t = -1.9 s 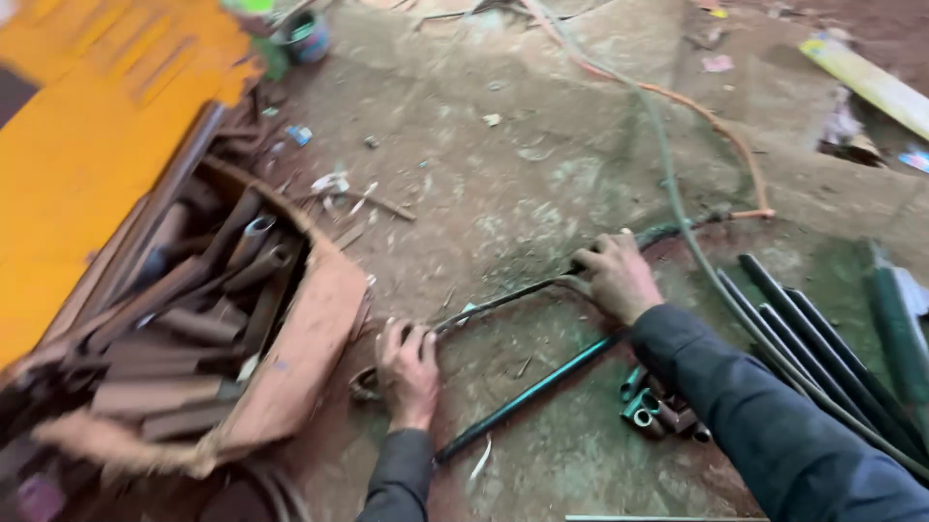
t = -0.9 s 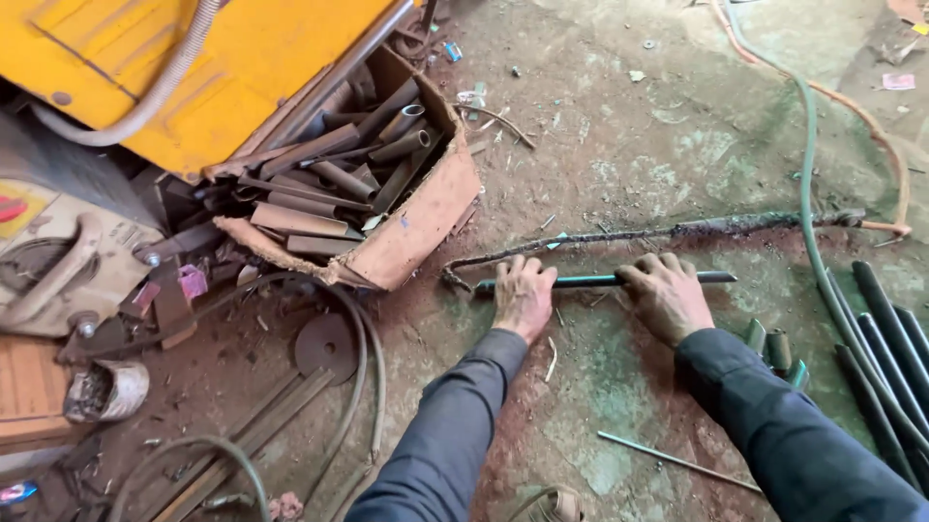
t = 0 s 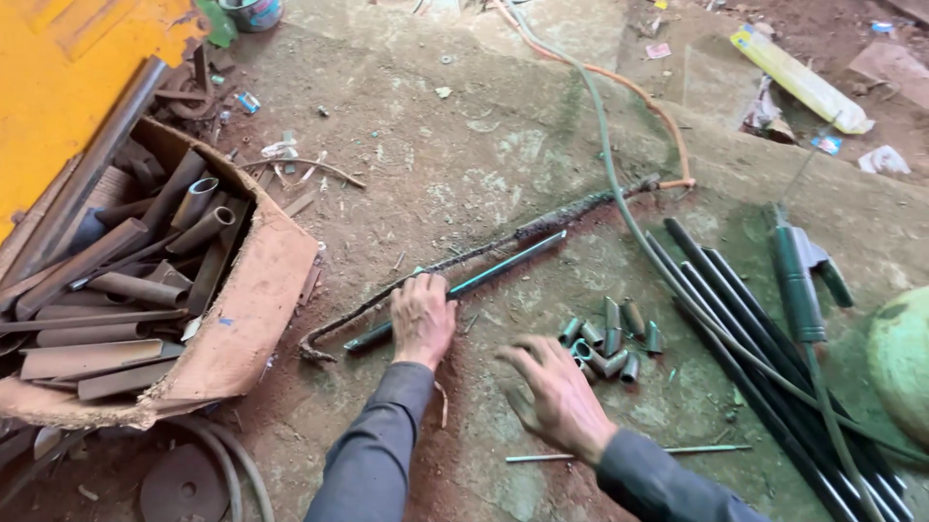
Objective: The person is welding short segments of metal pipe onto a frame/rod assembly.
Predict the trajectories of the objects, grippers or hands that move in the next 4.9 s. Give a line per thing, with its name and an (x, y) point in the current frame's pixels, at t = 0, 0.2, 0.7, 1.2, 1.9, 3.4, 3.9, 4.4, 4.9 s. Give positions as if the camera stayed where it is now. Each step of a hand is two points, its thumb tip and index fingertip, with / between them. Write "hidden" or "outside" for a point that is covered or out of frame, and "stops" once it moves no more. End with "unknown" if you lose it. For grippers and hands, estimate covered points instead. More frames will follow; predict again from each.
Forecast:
welding electrode holder: (798, 283) (798, 283) (798, 283) (797, 288) (746, 313) (704, 299) (690, 291) (743, 326) (704, 299)
left hand: (454, 300)/(442, 294) (454, 297)/(447, 280) (456, 289)/(447, 275) (468, 297)/(458, 282) (460, 288)/(451, 282) (456, 290)/(448, 284) (452, 273)/(447, 273) (460, 267)/(463, 253) (485, 293)/(474, 272)
right hand: (506, 387)/(502, 353) (541, 436)/(538, 395) (680, 441)/(692, 408) (772, 319)/(816, 282) (771, 342)/(763, 315) (705, 299)/(702, 290) (638, 365)/(719, 282) (683, 389)/(776, 310) (655, 363)/(733, 289)

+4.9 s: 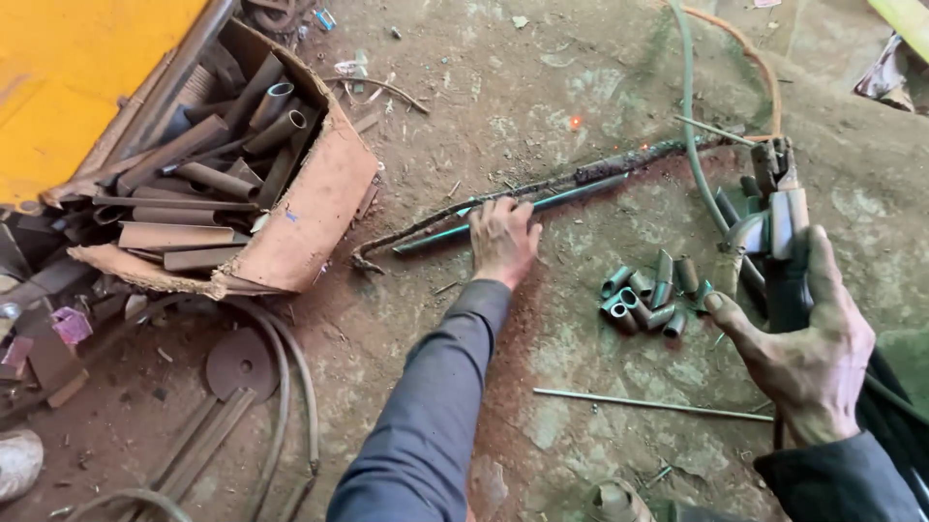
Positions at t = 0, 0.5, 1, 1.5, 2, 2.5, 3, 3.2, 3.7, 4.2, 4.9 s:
welding electrode holder: (785, 239) (784, 224) (769, 222) (748, 230) (757, 251) (741, 253) (737, 253) (737, 255) (904, 264) (894, 283) (782, 248)
short metal pipe segment: hidden hidden hidden hidden hidden hidden hidden hidden hidden (623, 278) (412, 288)
left hand: (539, 223)/(530, 200) (527, 205)/(527, 198) (522, 210)/(513, 207) (523, 208)/(513, 204) (525, 211)/(515, 204) (526, 210)/(516, 201) (527, 209)/(519, 200) (527, 210)/(518, 202) (541, 210)/(530, 188) (619, 278)/(630, 261) (421, 293)/(410, 297)
right hand: (714, 302)/(823, 232) (712, 293)/(819, 230) (703, 290)/(808, 212) (685, 301)/(781, 220) (702, 309)/(792, 249) (689, 312)/(766, 251) (683, 313)/(759, 254) (685, 313)/(763, 259) (812, 321)/outside (808, 345)/outside (727, 327)/(815, 258)

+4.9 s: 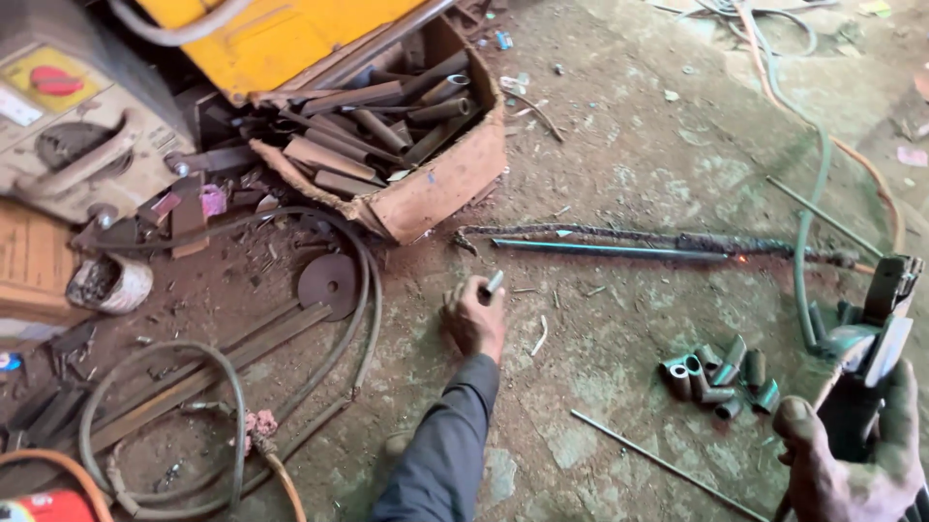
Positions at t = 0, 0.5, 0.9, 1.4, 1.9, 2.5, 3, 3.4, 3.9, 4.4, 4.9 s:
welding electrode holder: (871, 355) (764, 158) (689, 234) (751, 249) (631, 273) (606, 286) (574, 301) (557, 300) stops
right hand: (795, 406)/(898, 379) (781, 236)/(851, 172) (671, 309)/(720, 215) (732, 318)/(783, 249) (609, 348)/(668, 260) (585, 368)/(637, 275) (565, 382)/(599, 290) (549, 380)/(578, 288) stops

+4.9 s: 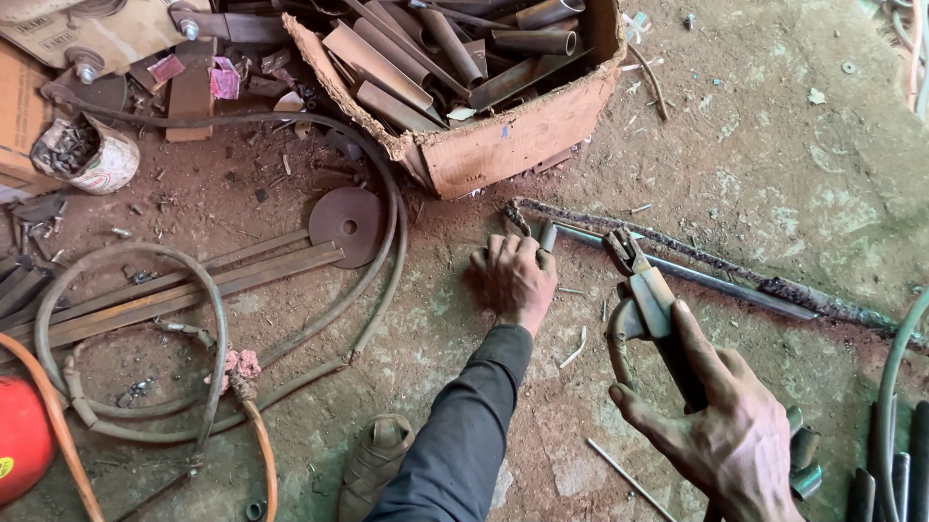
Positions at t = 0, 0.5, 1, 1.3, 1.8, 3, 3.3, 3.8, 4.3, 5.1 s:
left hand: (540, 249)/(534, 255) (539, 248)/(534, 256) (539, 250)/(533, 257) (540, 250)/(533, 256) (538, 250)/(532, 256) (540, 253)/(532, 249) (602, 308)/(600, 308) (635, 345)/(636, 285) (631, 342)/(639, 290) (636, 332)/(643, 284)

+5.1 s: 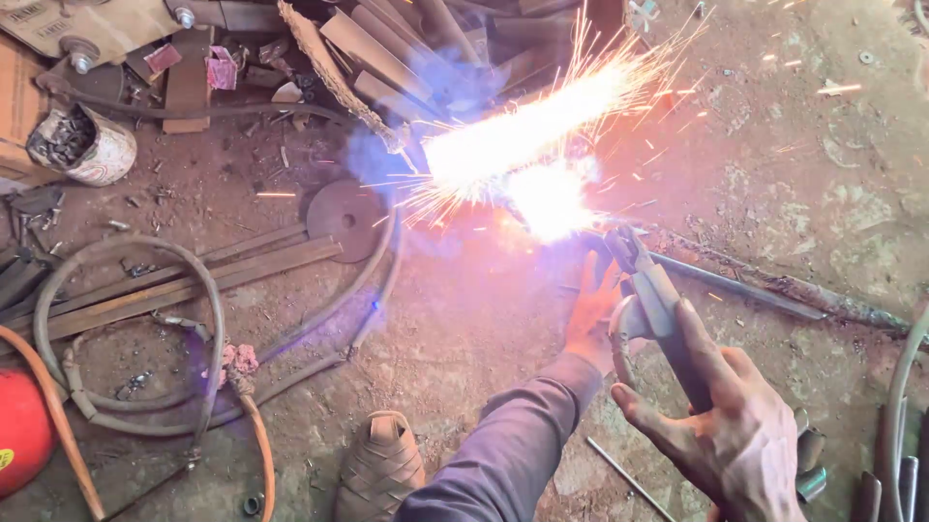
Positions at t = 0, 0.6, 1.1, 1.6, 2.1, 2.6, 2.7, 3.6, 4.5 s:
welding electrode holder: (658, 304) (666, 307) (834, 342) outside outside outside outside outside outside
short metal pipe segment: hidden hidden hidden hidden (793, 449) (748, 469) (725, 463) (864, 353) (867, 336)
left hand: (643, 330)/(651, 280) (645, 348)/(651, 290) (649, 337)/(654, 286) (657, 296)/(651, 260) (808, 477)/(795, 446) (749, 480)/(765, 456) (723, 475)/(726, 455) (849, 372)/(854, 366) (859, 353)/(849, 345)
right hand: (621, 399)/(687, 300) (624, 396)/(700, 303) (627, 405)/(676, 302) outside outside outside outside outside outside

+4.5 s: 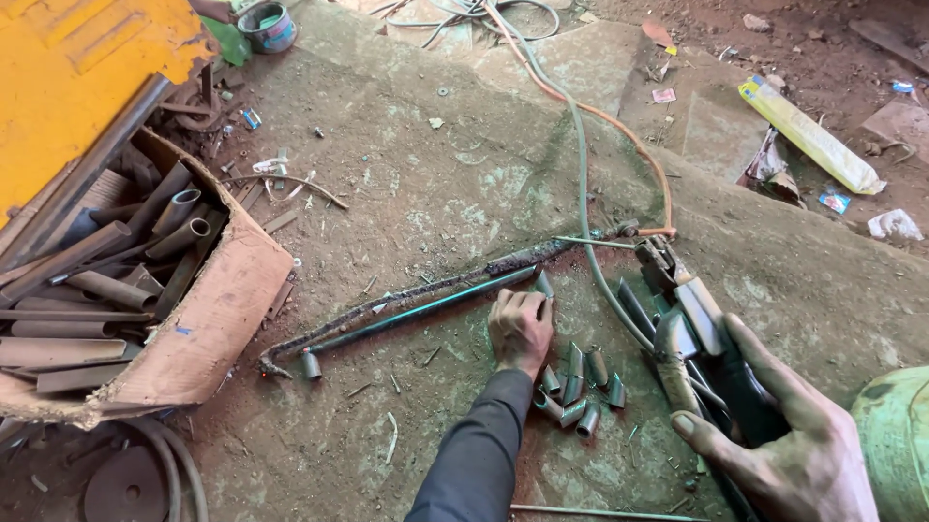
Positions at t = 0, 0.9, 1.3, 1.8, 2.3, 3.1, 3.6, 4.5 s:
welding electrode holder: (700, 322) (650, 342) (641, 337) (627, 338) (611, 336) stops
right hand: (682, 424)/(735, 319) (623, 433)/(682, 338) (614, 431)/(671, 332) (609, 433)/(656, 331) (587, 424)/(638, 330) stops

